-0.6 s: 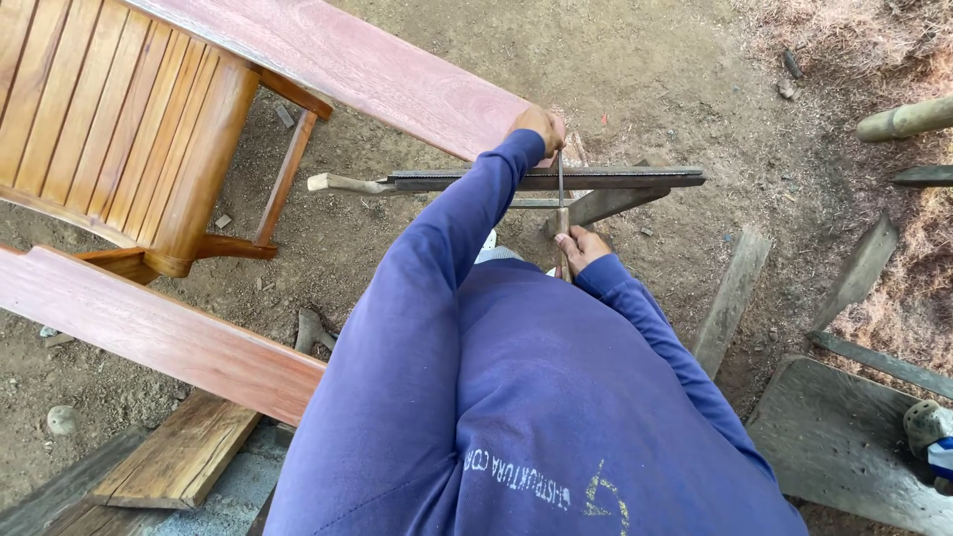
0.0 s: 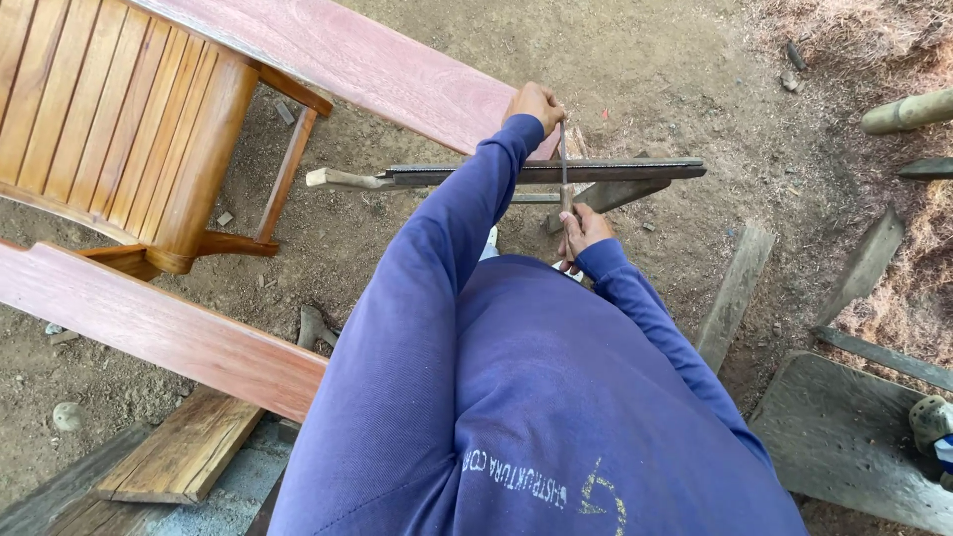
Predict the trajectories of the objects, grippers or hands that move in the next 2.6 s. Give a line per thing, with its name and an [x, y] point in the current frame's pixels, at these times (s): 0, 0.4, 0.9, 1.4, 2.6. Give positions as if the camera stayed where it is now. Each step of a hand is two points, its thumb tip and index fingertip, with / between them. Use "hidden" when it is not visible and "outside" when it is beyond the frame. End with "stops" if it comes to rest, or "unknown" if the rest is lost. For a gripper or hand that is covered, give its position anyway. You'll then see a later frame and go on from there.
metal file with wooden handle: [566, 188] [561, 200] [562, 208] [563, 202] [563, 210]
left hand: [561, 113]/[556, 113] [557, 124]/[556, 126] [563, 138]/[554, 142] [558, 129]/[554, 131] [558, 134]/[546, 131]
right hand: [563, 214]/[561, 217] [558, 225]/[554, 222] [559, 233]/[557, 231] [561, 228]/[557, 228] [560, 234]/[556, 238]

